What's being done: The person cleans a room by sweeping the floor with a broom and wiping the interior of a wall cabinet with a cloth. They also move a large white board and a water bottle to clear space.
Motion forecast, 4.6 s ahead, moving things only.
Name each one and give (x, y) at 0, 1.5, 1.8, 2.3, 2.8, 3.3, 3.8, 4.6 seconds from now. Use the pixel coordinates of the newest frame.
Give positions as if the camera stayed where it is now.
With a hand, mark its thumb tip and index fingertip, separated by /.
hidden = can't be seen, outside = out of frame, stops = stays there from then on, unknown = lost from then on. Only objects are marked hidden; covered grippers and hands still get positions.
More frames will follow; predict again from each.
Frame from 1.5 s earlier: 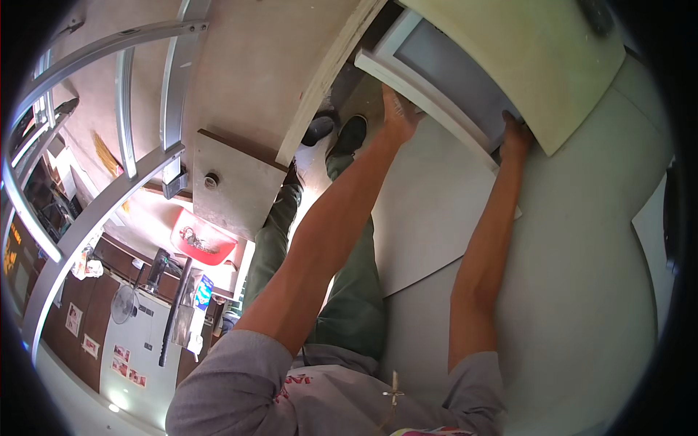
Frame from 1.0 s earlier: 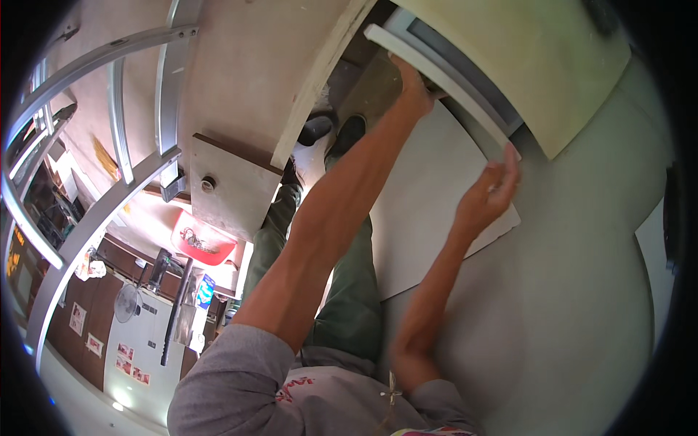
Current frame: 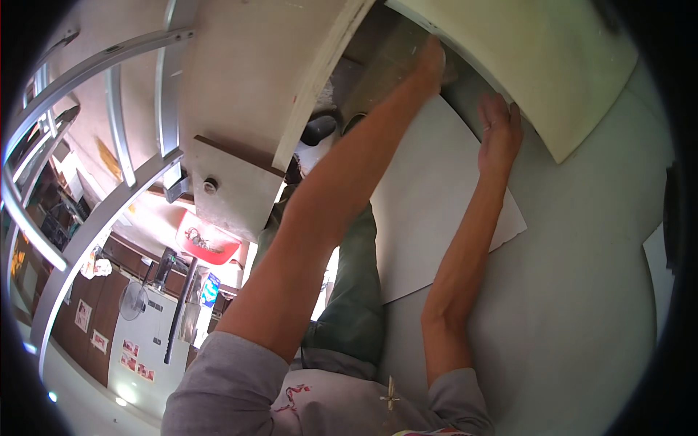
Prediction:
white cabinet drawer: (467, 60) (449, 63) stops
brown square wooden board: (232, 191) (213, 204) (213, 203) (209, 210) (196, 227) (188, 251) (207, 239) (197, 245)
small round metal fitting: (209, 185) hidden hidden (184, 197) (181, 196) (183, 225) (209, 208) (216, 202)
left hand: (434, 32)/(447, 43) (228, 183)/(213, 167) (228, 182)/(220, 167) (207, 177)/(198, 168) (203, 176)/(195, 167) (204, 207)/(198, 198) (231, 193)/(224, 182) (237, 190)/(231, 179)
right hand: (497, 100)/(510, 95) (278, 200)/(290, 192) (271, 207)/(282, 200) (269, 210)/(280, 204) (241, 221)/(250, 210) (231, 243)/(248, 231) (245, 226)/(265, 214) (234, 226)/(251, 209)

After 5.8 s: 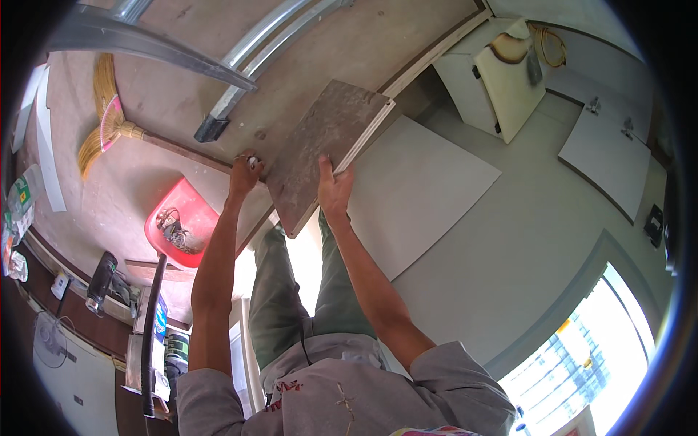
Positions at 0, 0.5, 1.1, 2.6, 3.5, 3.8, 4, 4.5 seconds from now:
brown square wooden board: (324, 153) (325, 152) (325, 152) (407, 181) (390, 155) (387, 153) (387, 151) (395, 145)
small round metal fitting: (253, 162) (253, 162) (253, 162) (261, 163) (295, 135) (294, 139) (295, 138) (294, 145)
left hand: (262, 162)/(253, 151) (263, 162)/(253, 152) (263, 162)/(254, 153) (271, 164)/(263, 153) (311, 139)/(301, 125) (312, 142)/(301, 129) (312, 139)/(302, 127) (309, 147)/(299, 134)
right hand: (325, 157)/(338, 146) (324, 158)/(334, 149) (323, 156)/(337, 145) (423, 204)/(424, 197) (396, 158)/(398, 163) (392, 158)/(394, 165) (391, 156)/(395, 161) (397, 160)/(403, 159)

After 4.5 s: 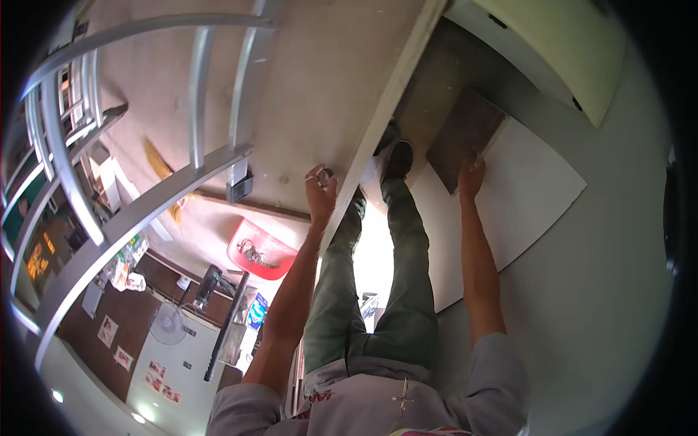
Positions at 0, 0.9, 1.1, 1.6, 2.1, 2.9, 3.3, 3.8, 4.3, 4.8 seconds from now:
small round metal fitting: (324, 177) (287, 179) stops
straw broom with pink band: (177, 190) (177, 190) (177, 190) (183, 200) (147, 305) outside hidden hidden hidden hidden
left hand: (336, 178)/(323, 166) (310, 232)/(294, 222) (317, 258)/(304, 250) (319, 267)/(310, 260) (290, 267)/(287, 257) (293, 263)/(290, 249) (285, 258)/(283, 247) (286, 277)/(280, 263) (289, 256)/(281, 239) (301, 257)/(294, 241)
right hand: (466, 158)/(477, 155) (352, 213)/(350, 202) (303, 220)/(299, 210) (289, 201)/(289, 190) (281, 311)/(277, 293) (326, 412)/(342, 408) (579, 329)/(588, 296) (609, 124)/(594, 109) (569, 95)/(559, 93) (581, 136)/(577, 129)

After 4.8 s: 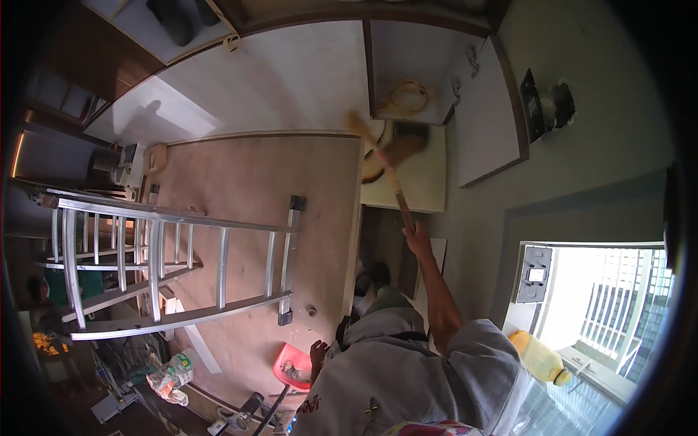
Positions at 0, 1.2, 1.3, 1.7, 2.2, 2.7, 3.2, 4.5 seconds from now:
straw broom with pink band: (390, 174) (351, 212) (350, 208) (381, 208) (346, 229) (316, 182) (305, 213) (302, 227)
left hand: (325, 342)/(320, 338) (317, 347)/(312, 343) (317, 346)/(313, 342) (311, 339)/(310, 336) (311, 351)/(310, 347) (315, 341)/(313, 336) (305, 263)/(280, 259) (209, 257)/(204, 258)
right hand: (405, 227)/(413, 224) (386, 265)/(390, 261) (383, 267)/(388, 260) (391, 271)/(395, 270) (369, 298)/(375, 294) (333, 230)/(335, 234) (300, 223)/(302, 227) (422, 99)/(433, 87)

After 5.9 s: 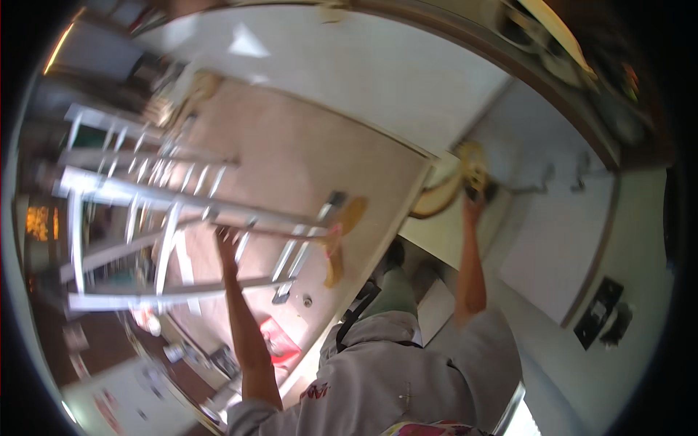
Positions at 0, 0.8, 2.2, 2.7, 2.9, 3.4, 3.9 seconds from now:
coiled yellow cable: (472, 166) (429, 218) (429, 218) (429, 218) (429, 218) (429, 218) hidden
left hand: (231, 232)/(226, 224) (311, 357)/(306, 354) outside/(329, 434) outside/(322, 435) outside outside (236, 425)/(236, 424)
right hand: (465, 190)/(477, 183) (308, 298)/(299, 297) (285, 377)/(284, 373) (276, 412)/(275, 406) (265, 418)/(264, 413) (246, 414)/(246, 410) (207, 393)/(205, 390)

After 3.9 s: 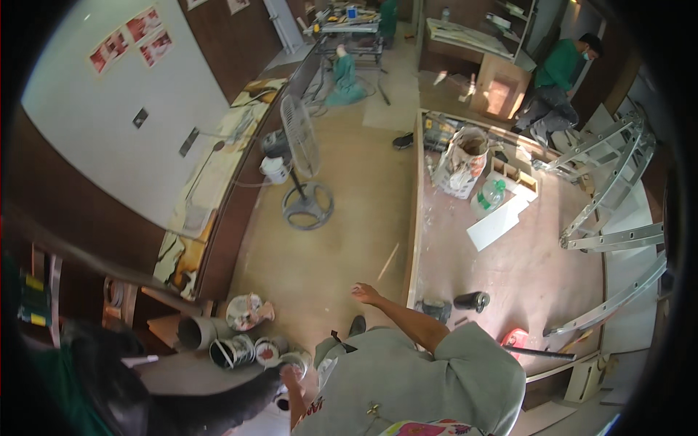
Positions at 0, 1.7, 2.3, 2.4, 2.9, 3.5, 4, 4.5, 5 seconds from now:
paintbrush with yellow-tipped handle: hidden (428, 28) (428, 28) (428, 28) (428, 28) (434, 22) (437, 15) (415, 31) (399, 46)
left hand: (293, 364)/(292, 361) (340, 123)/(341, 126) (351, 67)/(350, 70) (351, 64)/(350, 67) (372, 72)/(370, 75) (380, 53)/(379, 55) (401, 41)/(402, 43) (397, 51)/(399, 54) (395, 67)/(396, 71)
right hand: (351, 298)/(350, 290) (402, 89)/(402, 92) (407, 67)/(408, 70) (408, 64)/(408, 66) (426, 31)/(426, 29) (433, 24)/(433, 22) (437, 16)/(441, 17) (412, 32)/(415, 33) (397, 47)/(401, 49)

